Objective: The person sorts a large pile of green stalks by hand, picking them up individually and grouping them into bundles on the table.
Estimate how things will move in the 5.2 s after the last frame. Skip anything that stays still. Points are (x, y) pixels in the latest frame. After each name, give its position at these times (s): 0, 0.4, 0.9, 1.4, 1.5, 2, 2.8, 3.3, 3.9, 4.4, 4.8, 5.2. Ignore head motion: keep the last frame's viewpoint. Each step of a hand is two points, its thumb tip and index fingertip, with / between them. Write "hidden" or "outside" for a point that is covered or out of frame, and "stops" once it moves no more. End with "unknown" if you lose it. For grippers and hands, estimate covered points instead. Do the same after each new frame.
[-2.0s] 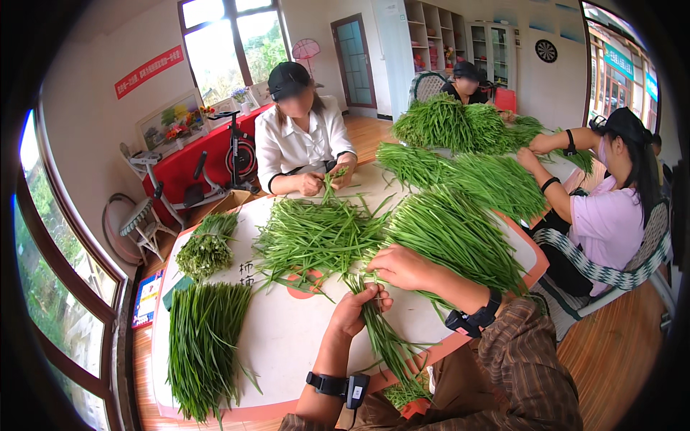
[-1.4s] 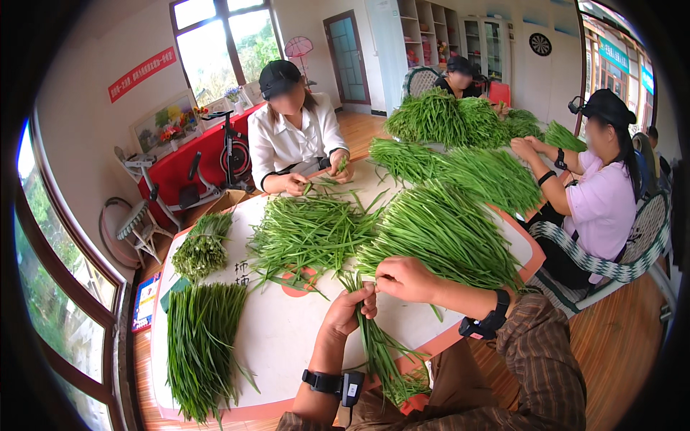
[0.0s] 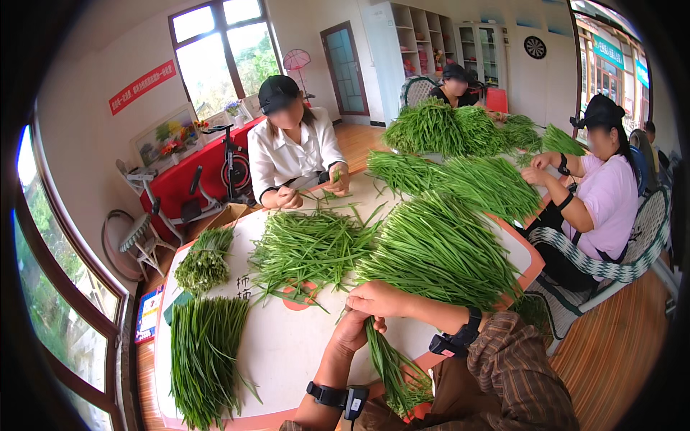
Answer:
thick bunch of green stalks: (383, 356) (382, 349) (378, 345) (376, 342) (377, 339) (375, 344) (373, 343) (377, 340) (368, 339) (370, 340) stops
left hand: (377, 304)/(378, 311) (368, 294)/(375, 297) (353, 290)/(363, 289) (353, 289)/(363, 286) (352, 288)/(361, 286) (360, 293)/(369, 289) (354, 290)/(364, 289) (354, 288)/(365, 283) (333, 286)/(343, 287) (338, 289)/(346, 289) (341, 288)/(349, 288) (347, 291)/(358, 289)
right hand: (352, 305)/(349, 304) (373, 275)/(374, 272) (388, 265)/(392, 265) (377, 306)/(382, 309) (378, 312)/(383, 316) (374, 301)/(377, 307) (381, 286)/(389, 278) (378, 291)/(381, 293) (375, 301)/(381, 295) (375, 297)/(382, 295) (363, 294)/(371, 290) (354, 286)/(358, 284)

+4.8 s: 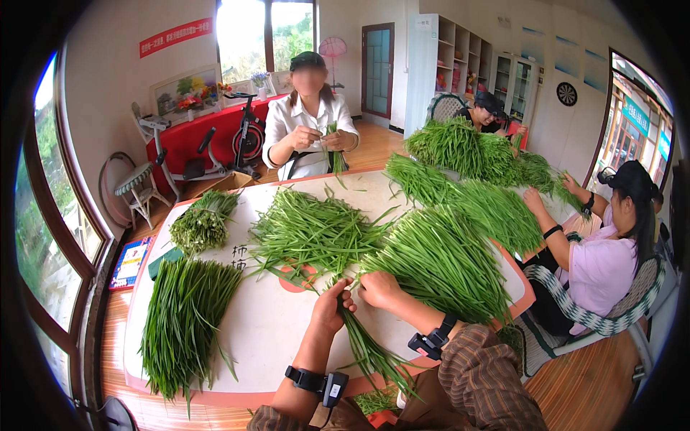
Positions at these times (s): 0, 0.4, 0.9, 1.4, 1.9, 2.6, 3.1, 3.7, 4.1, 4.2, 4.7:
right hand: (360, 290)/(368, 287) (355, 280)/(360, 279) (354, 272)/(355, 273) (368, 274)/(370, 274) (385, 287)/(387, 285) (408, 306)/(407, 316) (463, 287)/(463, 290) (380, 252)/(383, 251) (431, 218)/(423, 217) (408, 238)/(400, 233) (368, 276)/(369, 269)

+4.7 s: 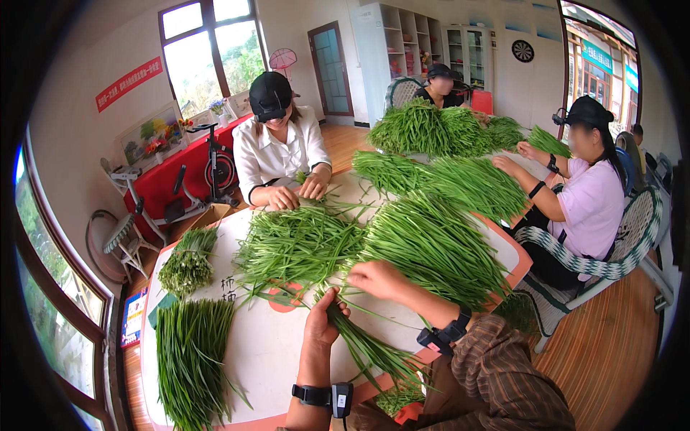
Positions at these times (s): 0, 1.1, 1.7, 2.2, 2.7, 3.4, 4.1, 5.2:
thick bunch of green stalks: (358, 338) (357, 331) (360, 354) (363, 357) (368, 359) (371, 347) (374, 350) (170, 402)
left hand: (331, 289)/(338, 289) (322, 285)/(329, 282) (350, 296)/(362, 300) (361, 300)/(370, 305) (365, 303)/(373, 307) (354, 296)/(366, 295) (362, 297)/(373, 303) (122, 329)/(133, 331)
right hand: (354, 279)/(354, 272) (356, 295)/(362, 293) (379, 283)/(375, 281) (376, 300)/(371, 294) (379, 303)/(382, 300) (373, 320)/(380, 315) (351, 276)/(351, 271) (399, 346)/(402, 344)

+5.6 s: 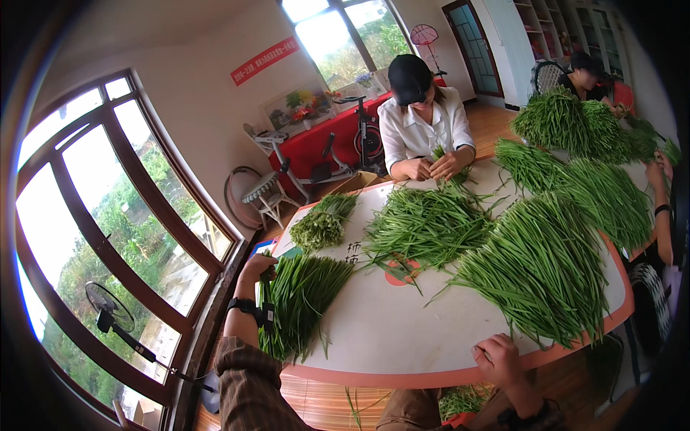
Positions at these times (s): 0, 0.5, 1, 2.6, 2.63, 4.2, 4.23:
left hand: (275, 260)/(272, 263) (293, 255)/(282, 261) (288, 257)/(273, 259) (449, 272)/(461, 270) (450, 271)/(463, 269) stops
right hand: (477, 351)/(481, 349) (480, 354)/(483, 352) (480, 351)/(483, 349) (433, 245)/(440, 241) (430, 241)/(437, 237) (473, 289)/(479, 286) (469, 293)/(476, 288)

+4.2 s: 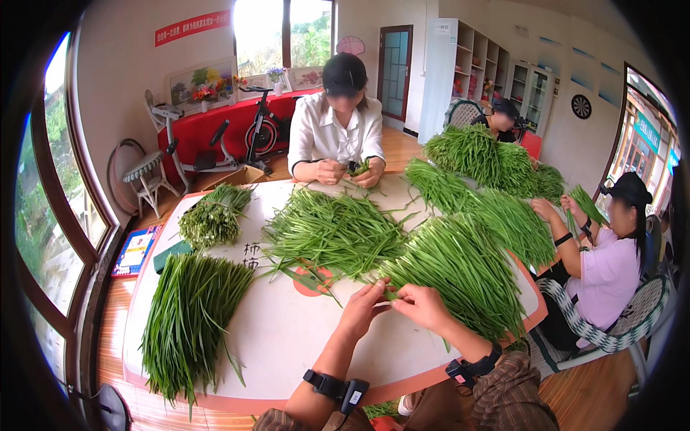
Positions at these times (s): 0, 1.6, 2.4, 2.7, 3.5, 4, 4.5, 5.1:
thin bunch of green stalks: (410, 306) (372, 346) (378, 347) (378, 347) (368, 341) (373, 336) (360, 333) (369, 335)
left hand: (380, 282)/(389, 280) (399, 303)/(406, 311) (387, 293)/(395, 299) (385, 293)/(393, 301) (368, 285)/(377, 284) (357, 278)/(365, 282) (340, 275)/(351, 276) (360, 280)/(370, 285)
right hand: (395, 303)/(400, 298) (410, 301)/(414, 297) (410, 307)/(404, 298) (387, 273)/(375, 275) (403, 300)/(404, 300) (395, 303)/(400, 309) (386, 316)/(390, 312) (395, 298)/(400, 292)

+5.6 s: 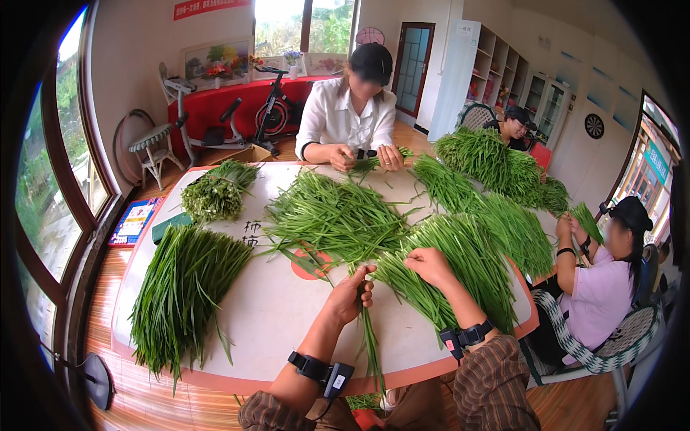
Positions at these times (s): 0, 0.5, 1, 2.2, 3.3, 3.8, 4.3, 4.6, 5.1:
left hand: (362, 267)/(374, 271) (368, 268)/(377, 266) (373, 274)/(382, 278) (344, 262)/(353, 263) (365, 272)/(373, 268) (375, 278)/(380, 284) (382, 283)/(385, 291) (378, 277)/(384, 284) (371, 271)/(380, 277)
right hand: (407, 261)/(409, 260) (398, 273)/(393, 277) (393, 264)/(394, 262) (355, 320)/(358, 314) (392, 272)/(390, 276) (385, 268)/(386, 269) (392, 280)/(398, 277) (409, 302)/(407, 306) (409, 358)/(410, 358)

